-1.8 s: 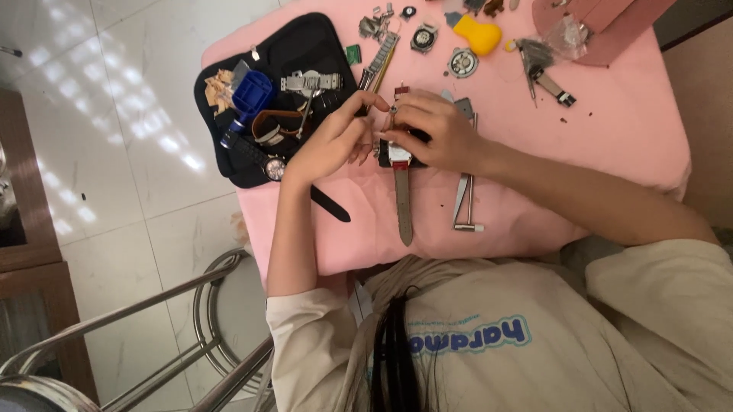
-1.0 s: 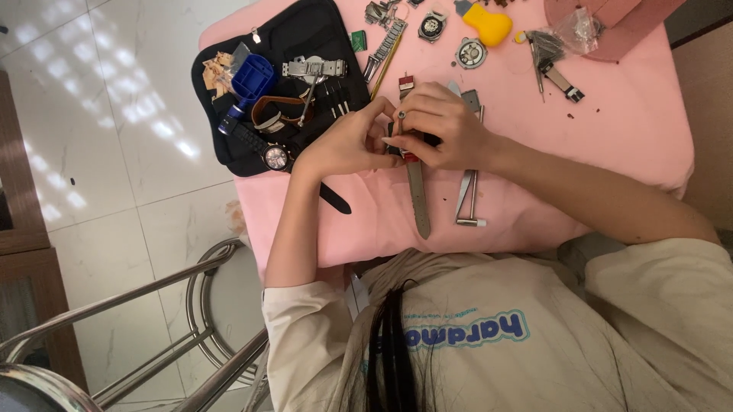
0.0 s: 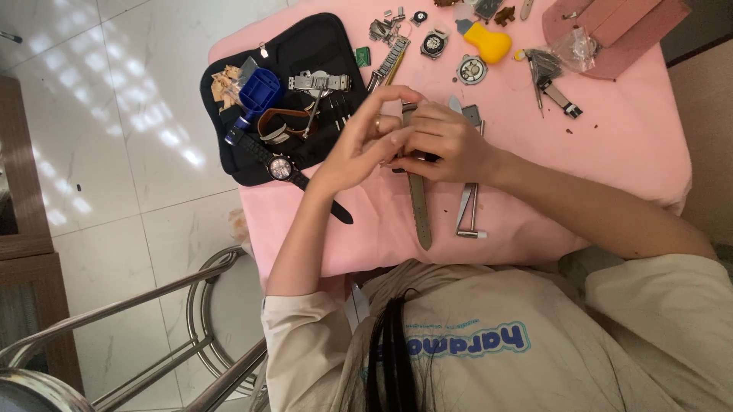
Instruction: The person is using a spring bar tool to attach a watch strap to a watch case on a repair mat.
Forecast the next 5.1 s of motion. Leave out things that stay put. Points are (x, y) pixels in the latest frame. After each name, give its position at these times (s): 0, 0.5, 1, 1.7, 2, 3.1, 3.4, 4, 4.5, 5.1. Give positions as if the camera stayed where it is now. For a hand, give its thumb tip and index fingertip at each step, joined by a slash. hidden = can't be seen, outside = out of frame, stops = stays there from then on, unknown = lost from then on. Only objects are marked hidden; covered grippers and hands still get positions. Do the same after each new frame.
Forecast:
left hand: (399, 137)/(415, 94) (403, 137)/(418, 100) (404, 138)/(419, 101) (408, 146)/(421, 106) stops

